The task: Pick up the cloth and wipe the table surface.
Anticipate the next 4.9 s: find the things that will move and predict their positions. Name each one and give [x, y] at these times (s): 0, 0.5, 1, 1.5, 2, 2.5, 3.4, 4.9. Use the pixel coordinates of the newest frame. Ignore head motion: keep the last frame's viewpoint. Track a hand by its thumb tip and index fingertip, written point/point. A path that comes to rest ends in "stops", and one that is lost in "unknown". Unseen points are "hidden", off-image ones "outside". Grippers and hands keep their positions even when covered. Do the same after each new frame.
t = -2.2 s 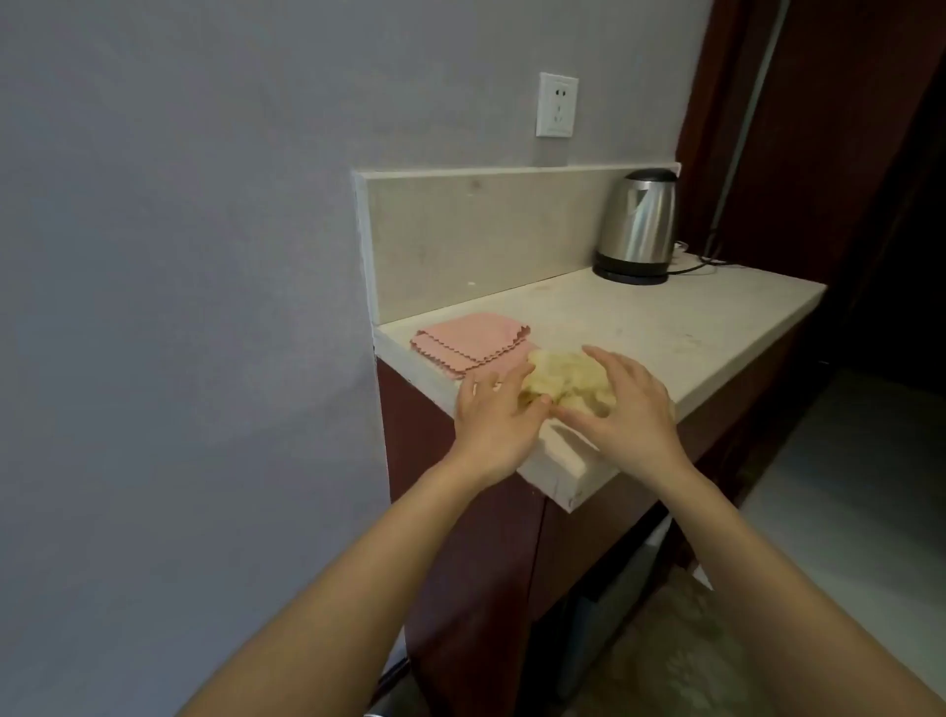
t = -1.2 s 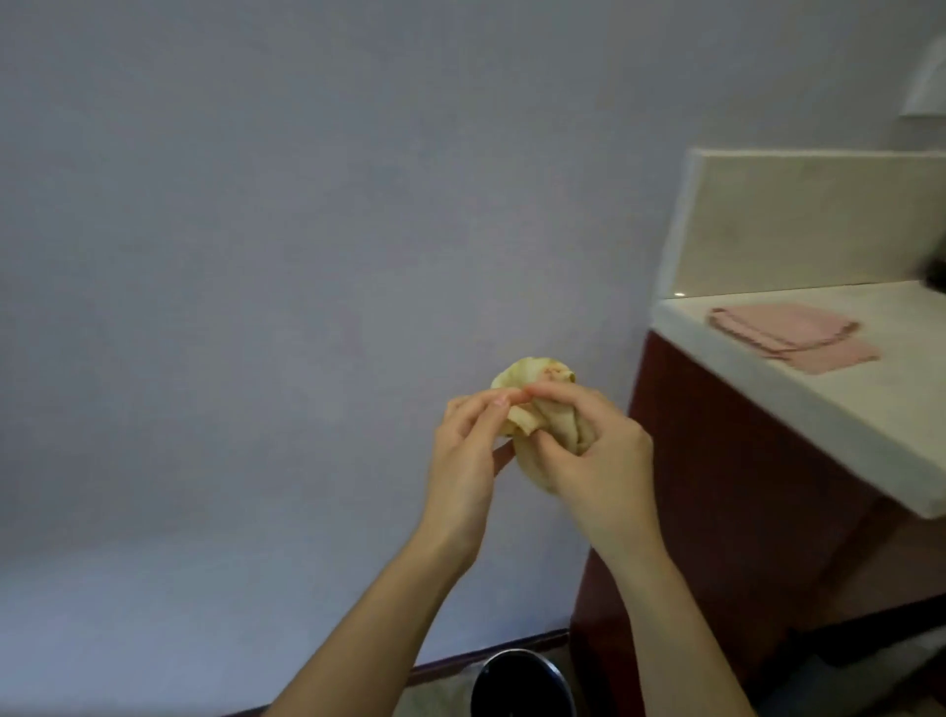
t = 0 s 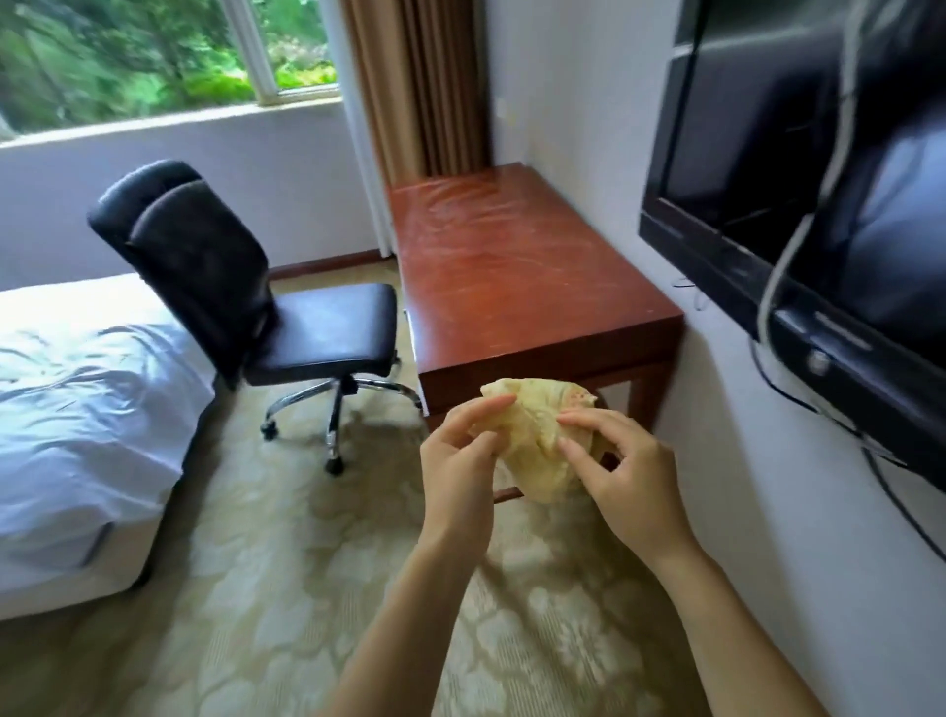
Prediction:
yellow cloth: [535, 432] [425, 349] [429, 309] [450, 283] [452, 295] [500, 282] [488, 334] [505, 308]
left hand: [497, 444]/[515, 402] [400, 360]/[402, 333] [419, 297]/[437, 309] [443, 274]/[444, 284] [454, 268]/[456, 267] [424, 327]/[415, 321] [407, 350]/[411, 335] [420, 373]/[417, 332]
right hand: [557, 441]/[552, 414] [440, 355]/[437, 342] [450, 310]/[437, 291] [462, 294]/[469, 277] [451, 282]/[439, 292] [492, 286]/[491, 285] [497, 357]/[469, 330] [484, 323]/[481, 302]

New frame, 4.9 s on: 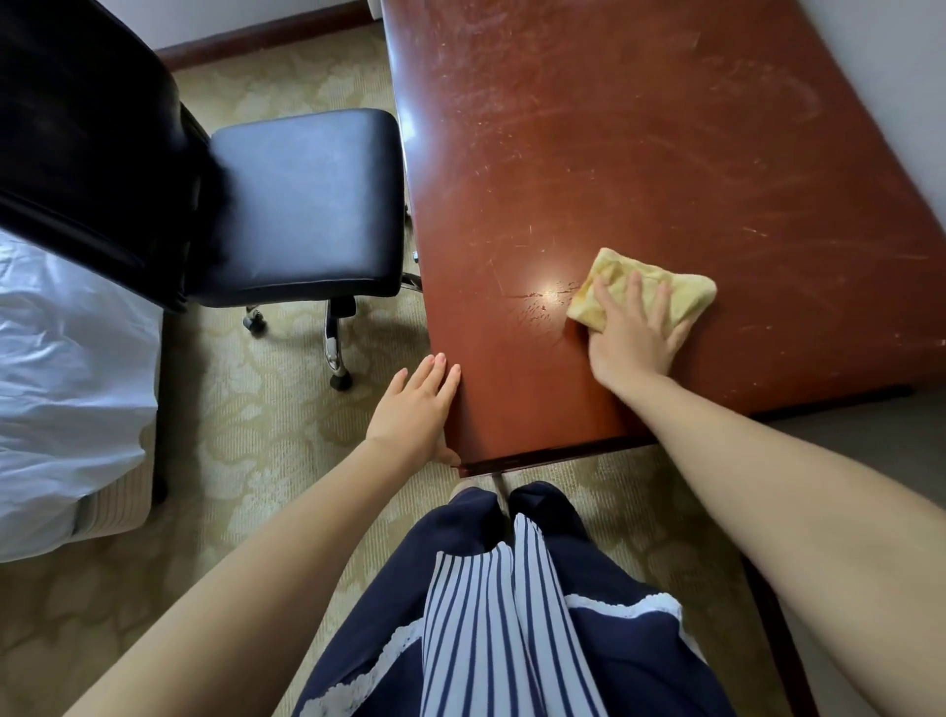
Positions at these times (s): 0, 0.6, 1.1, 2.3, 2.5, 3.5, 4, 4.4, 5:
yellow cloth: [639, 300] [582, 407] [609, 266] [768, 354] [821, 295] [911, 349] [847, 294] [799, 370] [927, 262]
left hand: [464, 450]/[457, 351] [473, 447]/[466, 330] [461, 410]/[451, 289] [642, 394]/[635, 290] [654, 401]/[643, 295] [656, 403]/[649, 294] stops
right hand: [588, 326]/[587, 274] [609, 451]/[569, 413] [595, 298]/[580, 246] [788, 408]/[746, 342] [812, 339]/[792, 277] [880, 399]/[891, 320] [771, 314]/[791, 266] [788, 422]/[785, 356] [849, 259]/[877, 230]

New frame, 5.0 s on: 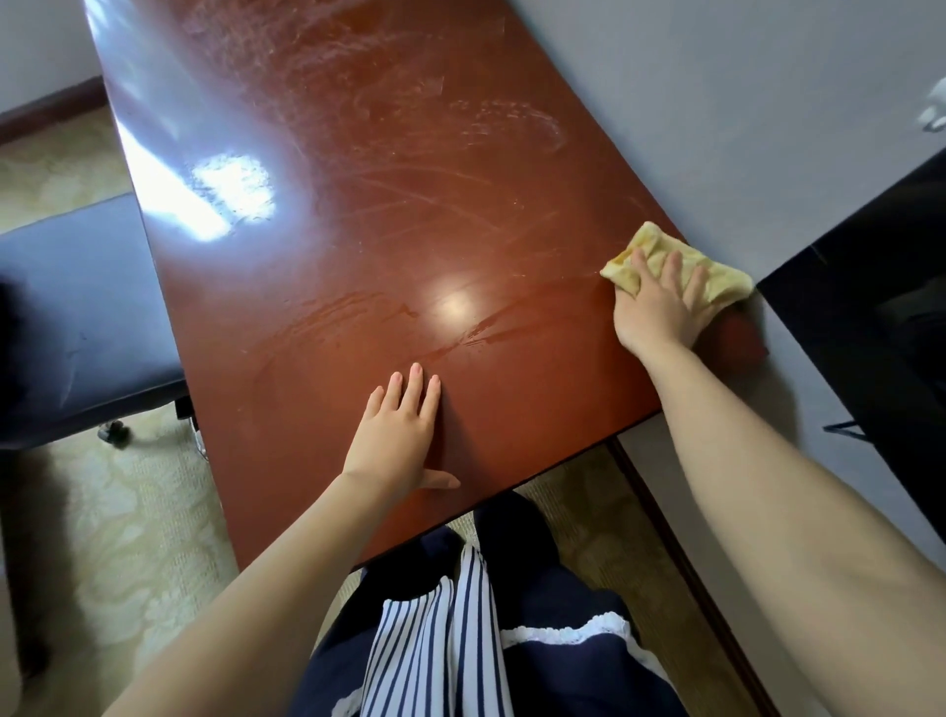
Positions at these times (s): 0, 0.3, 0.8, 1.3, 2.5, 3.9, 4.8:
yellow cloth: [674, 275] [548, 305] [575, 393] [665, 270] [554, 318] [567, 272] [426, 468]
left hand: [461, 473]/[435, 362] [459, 476]/[432, 363] [460, 478]/[432, 365] [460, 475]/[432, 362] [409, 459]/[369, 362] [399, 465]/[368, 365] [324, 447]/[288, 389]
right hand: [613, 284]/[632, 250] [512, 343]/[505, 287] [592, 441]/[555, 381] [612, 285]/[628, 247] [550, 357]/[523, 303] [554, 306]/[540, 263] [456, 506]/[409, 484]

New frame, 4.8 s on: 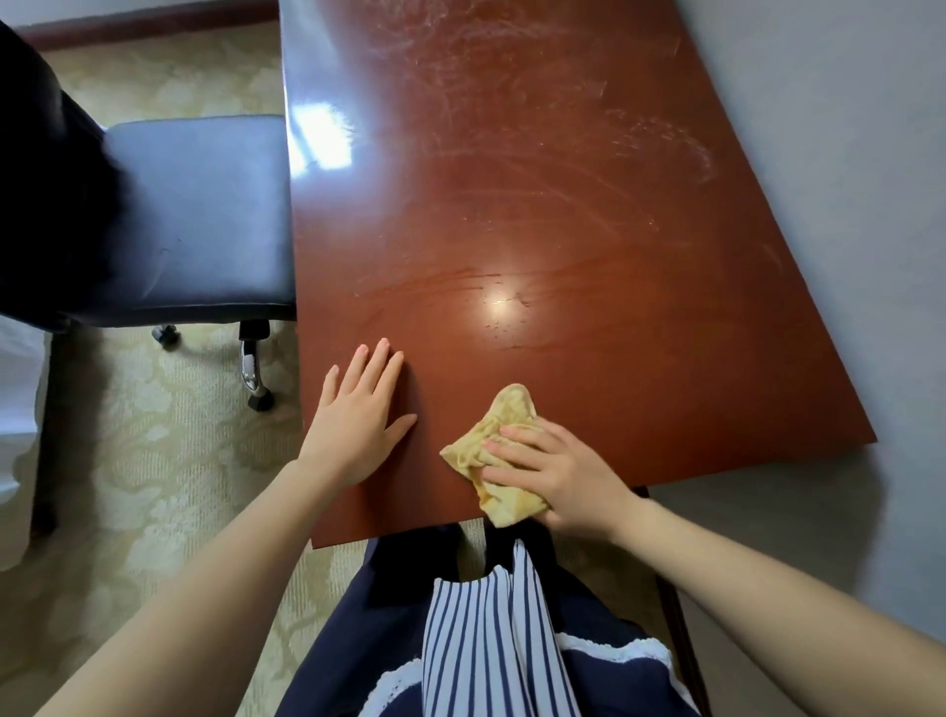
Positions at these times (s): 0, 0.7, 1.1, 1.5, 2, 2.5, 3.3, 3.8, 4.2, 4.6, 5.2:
yellow cloth: [501, 455] [392, 246] [322, 364] [399, 429] [407, 258] [429, 339] [501, 215] [388, 239] [491, 288] [650, 241] [722, 247]
left hand: [410, 407]/[391, 342] [279, 407]/[252, 342] [267, 372]/[263, 330] [302, 370]/[286, 320] [330, 439]/[291, 385] [359, 396]/[296, 333] [405, 370]/[351, 285] [402, 371]/[350, 285] [403, 349]/[347, 285] [452, 319]/[399, 251] [518, 323]/[467, 238]
right hand: [521, 500]/[483, 466] [363, 280]/[354, 242] [318, 422]/[290, 384] [441, 464]/[380, 446] [414, 288]/[384, 260] [451, 385]/[416, 361] [485, 250]/[467, 208] [397, 282]/[364, 251] [514, 327]/[477, 292] [640, 278]/[631, 226] [669, 271]/[687, 232]

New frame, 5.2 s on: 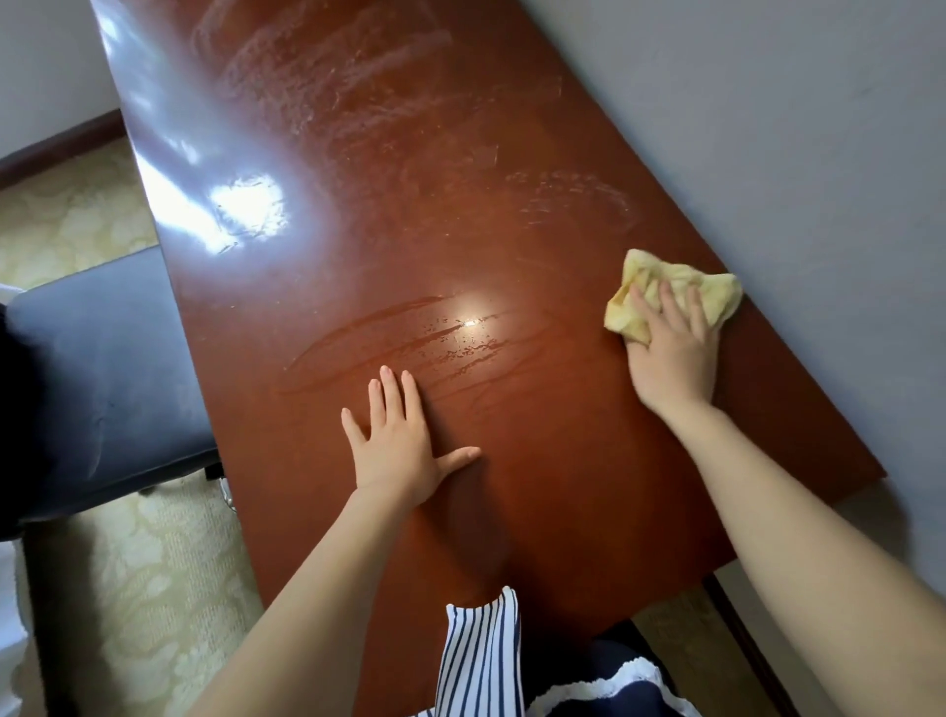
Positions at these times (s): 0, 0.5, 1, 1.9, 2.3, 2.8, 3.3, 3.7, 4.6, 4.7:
yellow cloth: [668, 300] [526, 426] [707, 361] [486, 345] [573, 405] [694, 267] [560, 250] [504, 400] [317, 405] [278, 379]
left hand: [478, 444]/[399, 365] [478, 450]/[402, 366] [478, 453]/[401, 370] [481, 457]/[400, 371] [479, 456]/[401, 371] [483, 456]/[403, 370] [483, 455]/[402, 366] [441, 446]/[397, 377] [292, 505]/[238, 484] [292, 502]/[237, 480]
right hand: [621, 336]/[628, 290] [538, 476]/[502, 438] [676, 400]/[678, 338] [472, 388]/[448, 350] [561, 456]/[547, 419] [654, 283]/[664, 245] [521, 283]/[520, 239] [497, 452]/[461, 397] [331, 439]/[288, 423] [287, 420]/[252, 399]

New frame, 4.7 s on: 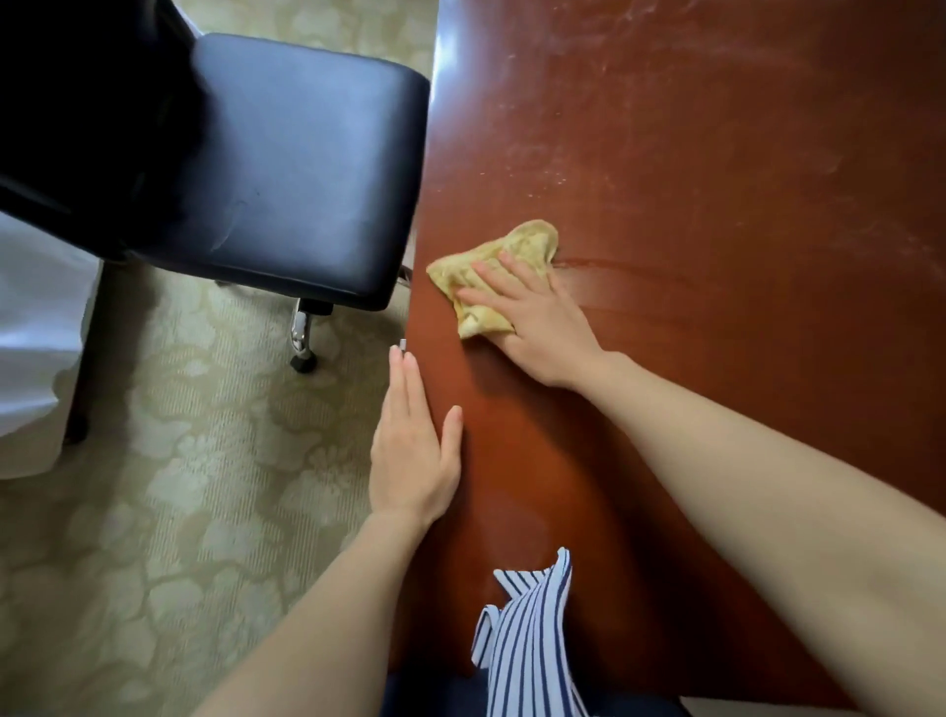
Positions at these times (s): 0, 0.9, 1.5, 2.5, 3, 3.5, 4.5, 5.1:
yellow cloth: [495, 276] [586, 422] [611, 239] [709, 342] [744, 233] [586, 316] [408, 567] [442, 319]
left hand: [454, 404]/[409, 352] [445, 406]/[405, 355] [450, 404]/[406, 354] [444, 405]/[404, 353] [450, 406]/[406, 350] [458, 406]/[406, 356] [346, 459]/[374, 400] [436, 285]/[454, 248]
right hand: [483, 321]/[457, 282] [601, 481]/[570, 429] [563, 271]/[561, 218] [697, 386]/[682, 329] [692, 251]/[705, 203] [540, 362]/[540, 296] [367, 582]/[379, 526] [413, 351]/[411, 300]

